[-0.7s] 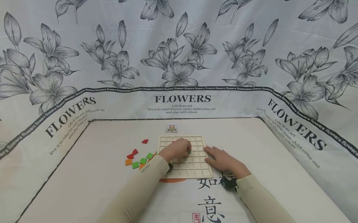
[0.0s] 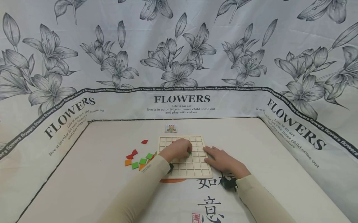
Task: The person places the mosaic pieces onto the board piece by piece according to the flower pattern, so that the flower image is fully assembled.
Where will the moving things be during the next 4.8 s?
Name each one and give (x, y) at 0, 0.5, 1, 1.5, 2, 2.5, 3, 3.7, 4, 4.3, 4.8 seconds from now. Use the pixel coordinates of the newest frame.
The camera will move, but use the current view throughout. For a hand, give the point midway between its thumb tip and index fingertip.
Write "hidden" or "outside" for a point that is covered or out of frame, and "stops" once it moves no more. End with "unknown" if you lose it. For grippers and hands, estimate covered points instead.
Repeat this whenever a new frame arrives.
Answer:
green square tile: (149, 156) (149, 156) (149, 156) (149, 156) (149, 156) (149, 156) (150, 156) (153, 152) (157, 153) (163, 152) (172, 153)
left hand: (196, 154) (195, 154) (194, 154) (183, 150) (166, 147) (158, 152) (156, 157) (159, 154) (165, 153) (169, 153) (179, 154)

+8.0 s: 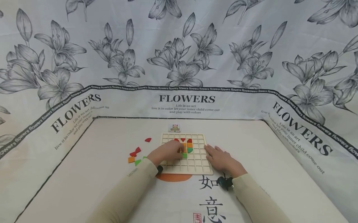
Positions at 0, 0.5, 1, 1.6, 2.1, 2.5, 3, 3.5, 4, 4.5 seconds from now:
red quarter-circle tile: (138, 150) hidden hidden (139, 150) (139, 149) (143, 146) (153, 145) (163, 147) (170, 149) (176, 151)
left hand: (189, 154) (166, 144) (147, 147) (146, 151) (147, 149) (151, 145) (160, 144) (170, 145) (178, 148) (183, 151)

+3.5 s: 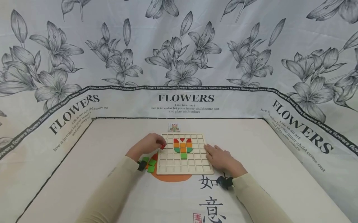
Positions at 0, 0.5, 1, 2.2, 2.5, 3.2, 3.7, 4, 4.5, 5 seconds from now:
red quarter-circle tile: (162, 147) (169, 149) (175, 151) (177, 157) stops
left hand: (170, 145) (177, 148) (182, 151) (185, 156) (184, 156) (167, 151) (162, 157) (162, 156) (160, 157) (167, 153)

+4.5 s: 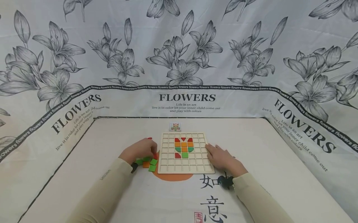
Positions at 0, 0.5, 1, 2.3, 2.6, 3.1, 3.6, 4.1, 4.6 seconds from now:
red quarter-circle tile: (156, 155) (160, 151) (169, 150) (189, 154) (191, 155) stops
left hand: (161, 156) (168, 152) (175, 149) (196, 152) (199, 152) (200, 155) (196, 153) (169, 153) (158, 158)

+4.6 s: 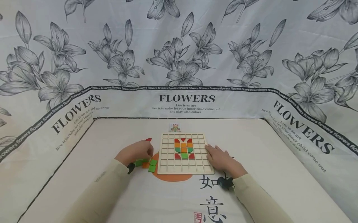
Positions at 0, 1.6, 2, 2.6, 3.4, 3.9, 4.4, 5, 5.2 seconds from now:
green square tile: (146, 160) (148, 155) (162, 151) (182, 152) (198, 156) stops
left hand: (157, 158) (154, 157) (170, 151) (189, 154) (202, 158) (204, 158) (203, 157) (187, 150) (175, 153)

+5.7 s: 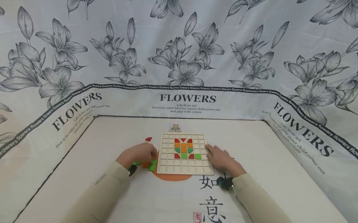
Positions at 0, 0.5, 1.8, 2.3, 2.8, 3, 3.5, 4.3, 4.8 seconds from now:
green square tile: (152, 168) (152, 168) (151, 167) (158, 160) (167, 155) (170, 154) stops
left hand: (160, 161) (159, 162) (156, 167) (165, 161) (176, 155) (178, 155) (179, 157) (172, 154) (160, 152)

